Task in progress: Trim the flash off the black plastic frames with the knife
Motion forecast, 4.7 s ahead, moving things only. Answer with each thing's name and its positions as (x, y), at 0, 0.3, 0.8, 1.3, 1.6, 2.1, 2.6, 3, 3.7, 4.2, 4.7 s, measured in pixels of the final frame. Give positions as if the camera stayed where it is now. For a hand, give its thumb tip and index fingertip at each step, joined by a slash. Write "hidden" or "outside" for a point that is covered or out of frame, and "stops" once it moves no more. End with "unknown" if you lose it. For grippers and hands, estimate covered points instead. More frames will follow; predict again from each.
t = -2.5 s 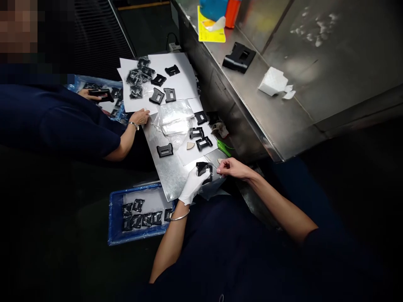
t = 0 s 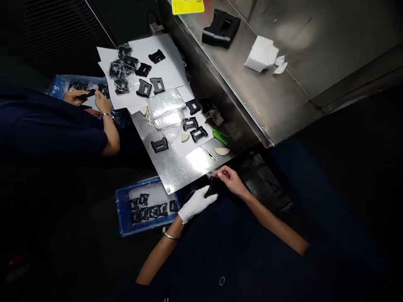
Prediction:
black plastic frame: (212, 187) (197, 178) (204, 173) (202, 164) (204, 168) (190, 163) (185, 173) (183, 173) (188, 177) (194, 189) (201, 195)
clear plastic bag: (212, 175) (217, 173) (215, 171) (210, 162) (207, 167) (195, 165) (186, 173) (183, 176) (190, 178) (195, 187) (204, 198)
left hand: (219, 197)/(219, 193) (194, 174)/(194, 173) (204, 163)/(201, 169) (200, 161)/(201, 162) (207, 172)/(204, 171) (189, 167)/(188, 166) (185, 179)/(183, 179) (186, 182)/(185, 176) (197, 187)/(197, 181) (192, 195)/(193, 186) (199, 202)/(204, 195)
right hand: (218, 172)/(219, 175) (220, 169)/(222, 172) (218, 176)/(219, 179) (211, 168)/(213, 171) (209, 161)/(210, 164) (198, 173)/(199, 176) (190, 180)/(190, 184) (187, 187)/(188, 190) (201, 191)/(199, 194) (216, 194)/(215, 195) (216, 203)/(214, 201)

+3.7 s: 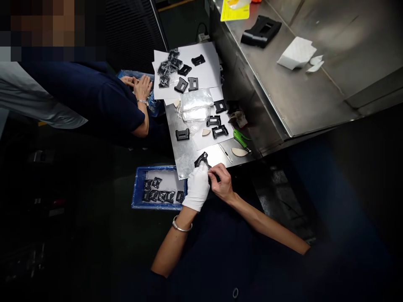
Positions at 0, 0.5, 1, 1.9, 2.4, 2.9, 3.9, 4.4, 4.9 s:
black plastic frame: (201, 161) (205, 171) (209, 178) (215, 178) (209, 193) (179, 191) (160, 191) (160, 191) (163, 198)
clear plastic bag: (203, 161) (206, 169) (212, 179) (217, 182) (209, 193) (179, 191) (160, 194) (160, 193) (163, 202)
left hand: (207, 172)/(209, 168) (202, 174)/(204, 169) (207, 183)/(213, 179) (221, 188)/(215, 184) unknown
right hand: (211, 173)/(209, 176) (224, 179)/(223, 181) (222, 184)/(221, 185) (227, 180)/(231, 182) (215, 193)/(220, 196) (186, 198)/(185, 197) (163, 194)/(169, 187) (165, 197)/(169, 199) (167, 187)/(174, 187)

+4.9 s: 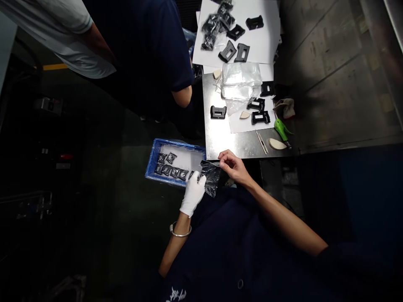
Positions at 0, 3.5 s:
right hand: (219, 162)/(221, 165) outside

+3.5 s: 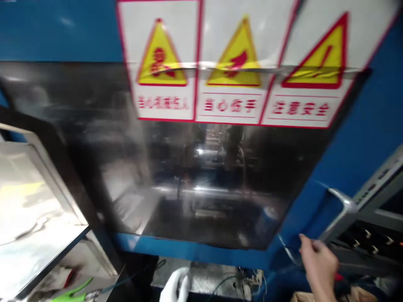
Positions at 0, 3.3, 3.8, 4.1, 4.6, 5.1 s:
blue sliding machine door: (195, 155) hidden hidden hidden (132, 192) (132, 192)
black plastic frame: hidden hidden hidden hidden (200, 247) outside
right hand: (300, 234)/(302, 244) (306, 190)/(301, 193) unknown

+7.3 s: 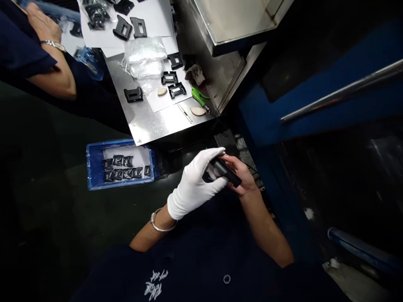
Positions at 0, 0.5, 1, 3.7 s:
black plastic frame: (223, 170) (226, 169) (203, 144) hidden
blue and white spray can: (366, 251) (366, 251) (366, 251) (402, 277)
left hand: (226, 177)/(225, 150) (225, 166)/(226, 155) (203, 142)/(203, 128) unknown

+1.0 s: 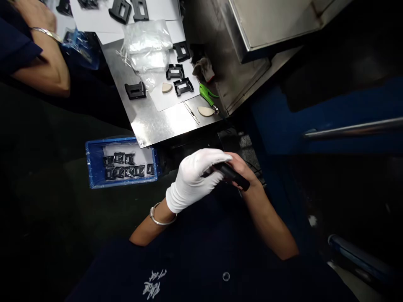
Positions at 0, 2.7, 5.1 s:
blue and white spray can: (366, 261) (393, 283) outside

